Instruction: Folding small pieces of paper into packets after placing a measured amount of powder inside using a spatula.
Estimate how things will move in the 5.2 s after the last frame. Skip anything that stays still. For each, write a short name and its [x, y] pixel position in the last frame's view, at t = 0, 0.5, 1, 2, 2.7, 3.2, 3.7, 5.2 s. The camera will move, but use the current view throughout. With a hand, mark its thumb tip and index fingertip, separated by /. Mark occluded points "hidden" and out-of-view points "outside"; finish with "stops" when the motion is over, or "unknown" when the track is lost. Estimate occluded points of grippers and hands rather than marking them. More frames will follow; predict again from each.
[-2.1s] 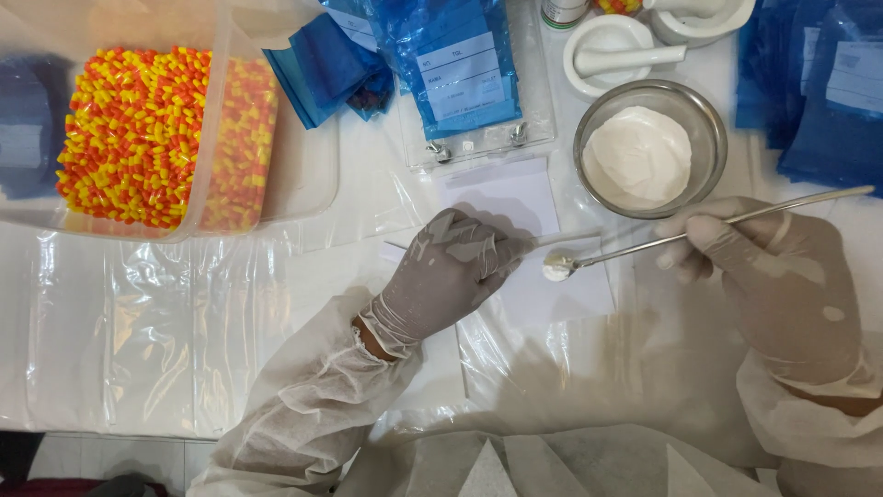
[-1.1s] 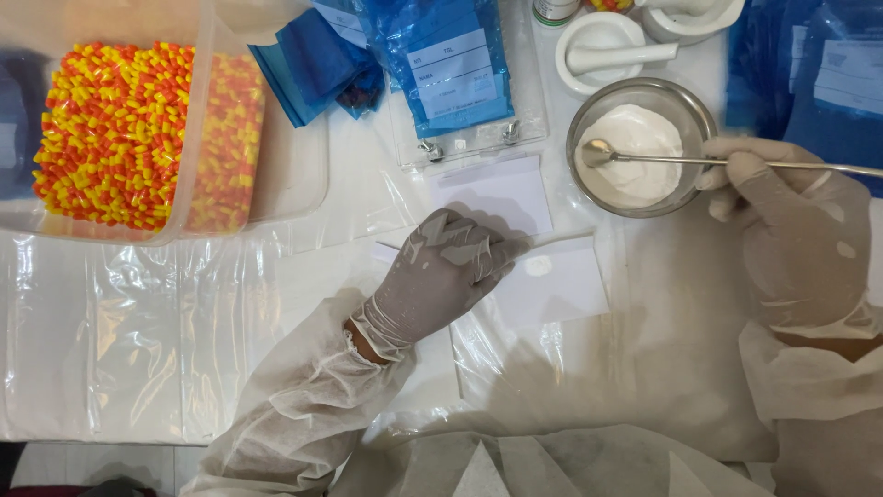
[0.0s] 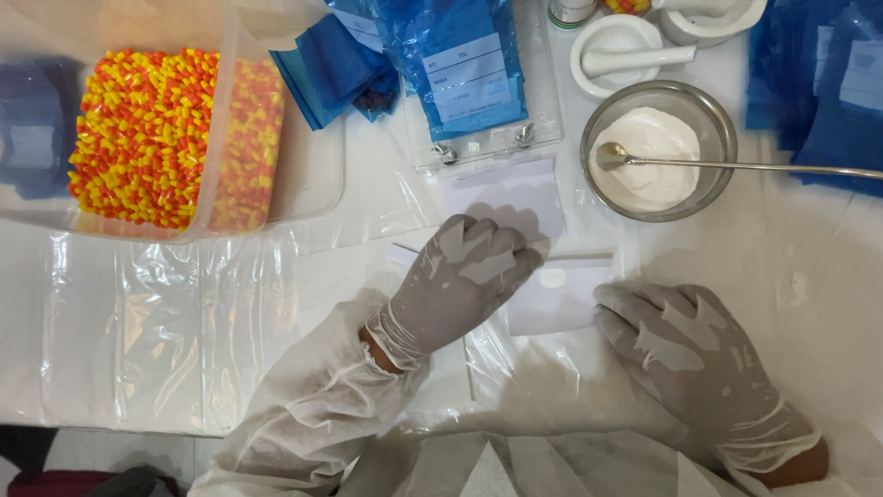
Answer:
white powder wrapping paper: [559, 293] [567, 297] [570, 289] [573, 283] stops
left hand: [515, 257]/[498, 261] [521, 319]/[525, 312] [516, 301]/[516, 291] [522, 289]/[513, 288] [523, 288]/[512, 290] [521, 280]/[512, 289] [520, 285]/[510, 294] [518, 320]/[532, 305]
right hand: [614, 329]/[602, 313] [614, 330]/[608, 313] [623, 316]/[618, 310] [633, 310]/[630, 305] [632, 302]/[627, 302] [626, 303]/[625, 303] [626, 304]/[627, 305] [686, 327]/[631, 294]

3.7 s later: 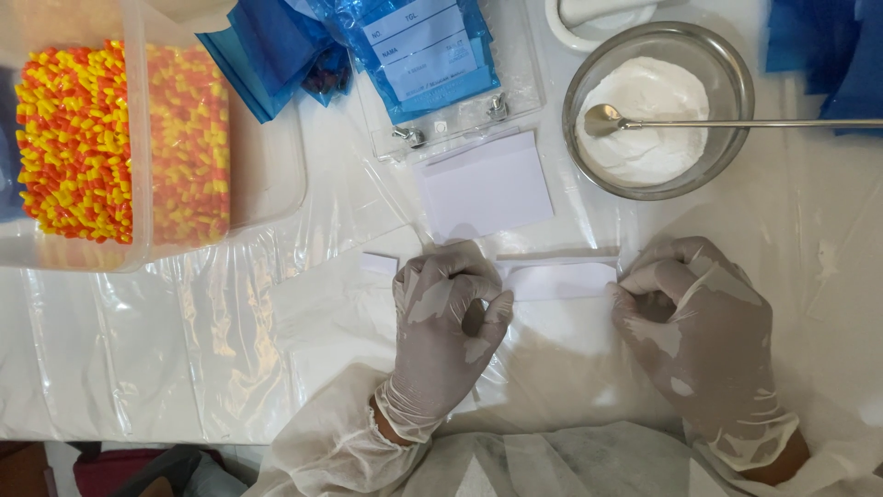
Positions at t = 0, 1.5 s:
left hand: [500, 288]/[488, 300] [505, 318]/[520, 301]
right hand: [622, 299]/[623, 301] [693, 317]/[629, 285]

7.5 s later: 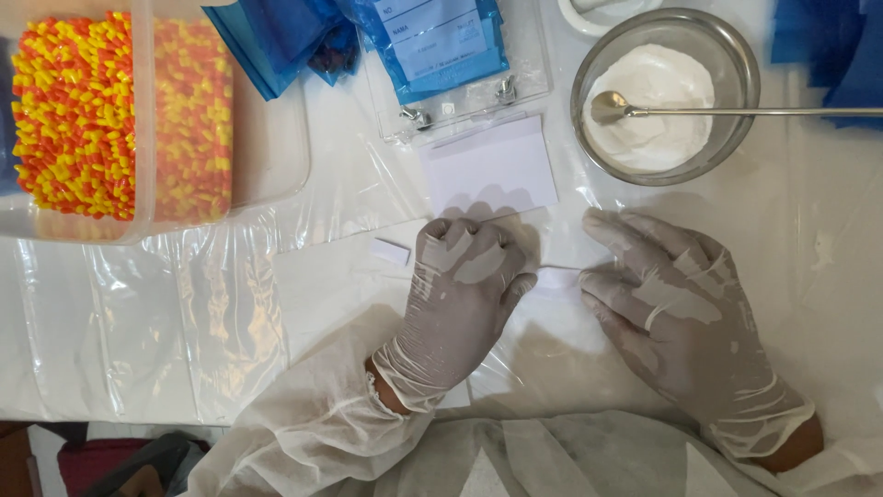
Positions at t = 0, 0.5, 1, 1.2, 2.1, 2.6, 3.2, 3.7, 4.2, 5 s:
white powder wrapping paper: [556, 280] [552, 284] [557, 291] [560, 294] [557, 291] [561, 293] [569, 298] [569, 300] [571, 299] [557, 292]
left hand: [525, 270]/[525, 248] [532, 279]/[532, 259] [512, 288]/[515, 299] [531, 308]/[503, 284] [499, 262]/[471, 288] [503, 305]/[553, 291] [486, 247]/[498, 275] [483, 233]/[484, 266] [523, 313]/[567, 289] [475, 288]/[503, 251]
right hand: [589, 288]/[582, 277] [578, 290]/[569, 279] [577, 298]/[564, 287] [591, 303]/[576, 294] [594, 315]/[575, 304] [599, 316]/[573, 303] [614, 326]/[585, 303] [604, 322]/[588, 308] [604, 333]/[591, 312] [611, 332]/[586, 298]

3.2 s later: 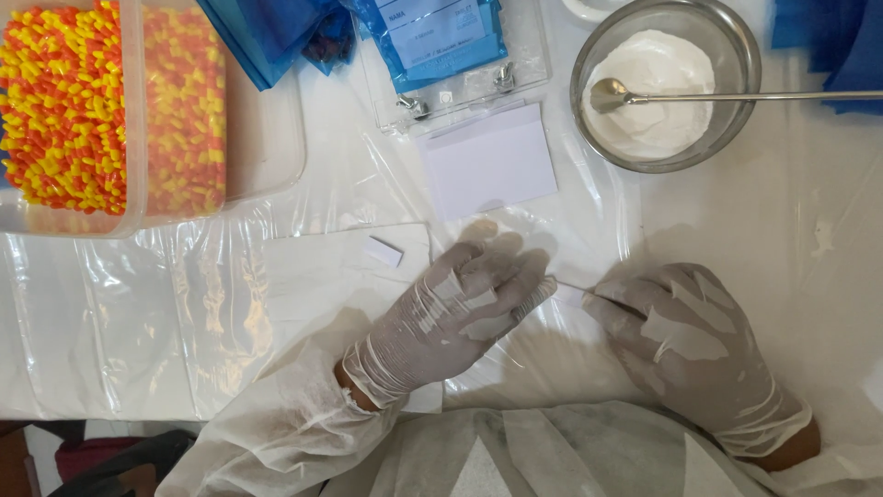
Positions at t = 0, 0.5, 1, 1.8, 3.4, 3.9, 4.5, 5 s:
white powder wrapping paper: [568, 295] [569, 297] [571, 296] [556, 289] [572, 299] [570, 297] [648, 264] [595, 216]
left hand: [484, 244]/[496, 273] [481, 229]/[482, 263] [522, 311]/[567, 287] [473, 286]/[501, 248] [458, 216]/[477, 213] [485, 191]/[477, 246] [591, 289]/[576, 286] [546, 251]/[564, 235]
right hand: [614, 322]/[585, 299] [604, 319]/[588, 305] [604, 330]/[591, 309] [611, 329]/[586, 295] [600, 354]/[585, 310] [605, 339]/[587, 310] [659, 297]/[658, 249] [598, 200]/[608, 246]

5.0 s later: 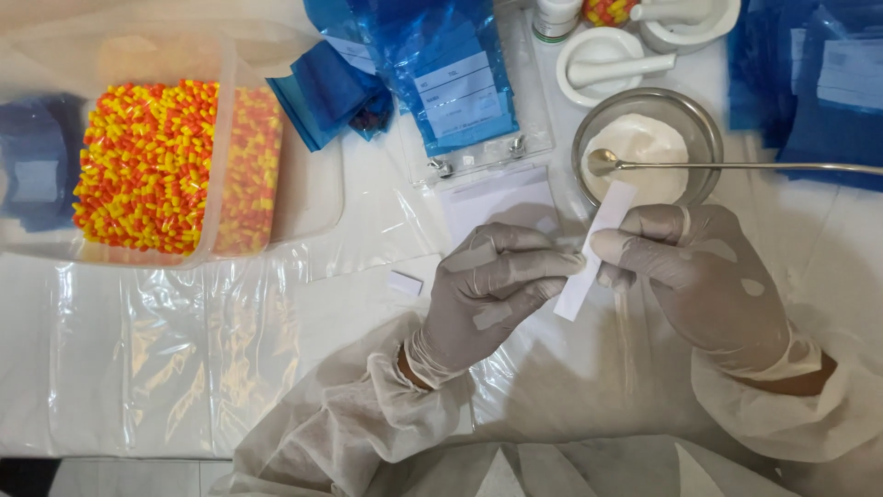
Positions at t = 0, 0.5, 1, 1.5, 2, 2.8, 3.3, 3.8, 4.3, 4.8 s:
white powder wrapping paper: [595, 250] [592, 243] [588, 239] [574, 243] [585, 248] [546, 271] [547, 261] [547, 266] [560, 267] [561, 278]
left hand: [557, 277]/[571, 262] [570, 292]/[580, 284] [567, 276]/[560, 271] [556, 275]/[543, 258] [568, 279]/[565, 281] [541, 272]/[537, 285] [550, 267]/[538, 278] [537, 261]/[537, 281] [545, 275]/[554, 269] [539, 282]/[544, 288]
right hand: [597, 239]/[606, 277] [585, 257]/[587, 269] [587, 255]/[575, 262] [569, 273]/[566, 262] [577, 263]/[584, 278] [571, 265]/[549, 257] [570, 261]/[554, 246] [585, 266]/[553, 243] [567, 259]/[567, 270] [567, 259]/[578, 283]

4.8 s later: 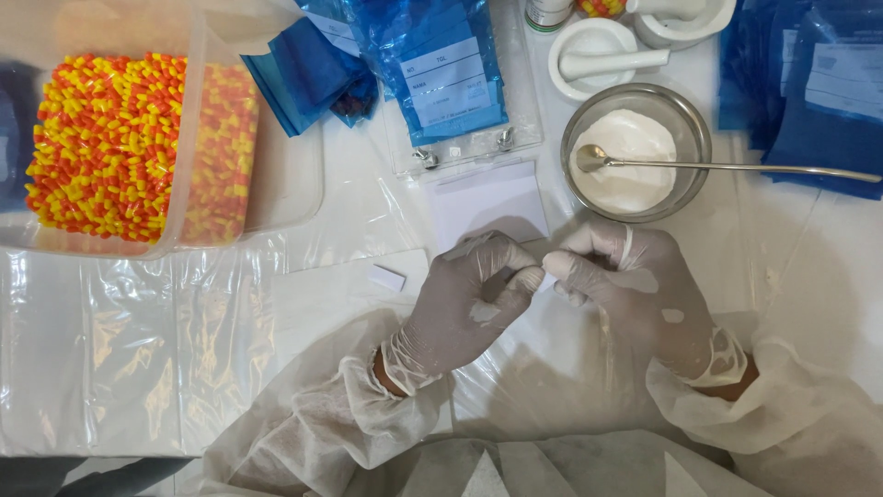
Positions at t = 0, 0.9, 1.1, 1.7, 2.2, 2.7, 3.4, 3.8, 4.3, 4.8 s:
white powder wrapping paper: [546, 277] [545, 279] [548, 283] [548, 268] [549, 257] [548, 253] [544, 251] [553, 248] [568, 249] [559, 249]
left hand: [524, 281]/[529, 287] [529, 279]/[529, 290] [535, 283]/[529, 295] [528, 270]/[521, 287] [540, 273]/[547, 242] [541, 273]/[552, 244] [533, 261]/[546, 239] [533, 262]/[544, 239] [545, 272]/[544, 242] [534, 274]/[532, 240]
right hand: [553, 258]/[564, 282] [551, 264]/[560, 285] [553, 268]/[565, 293] [547, 289]/[538, 255] [554, 270]/[556, 241] [573, 257]/[571, 234] [570, 258]/[565, 237] [583, 256]/[568, 235] [583, 245]/[580, 237] [579, 240]/[591, 223]

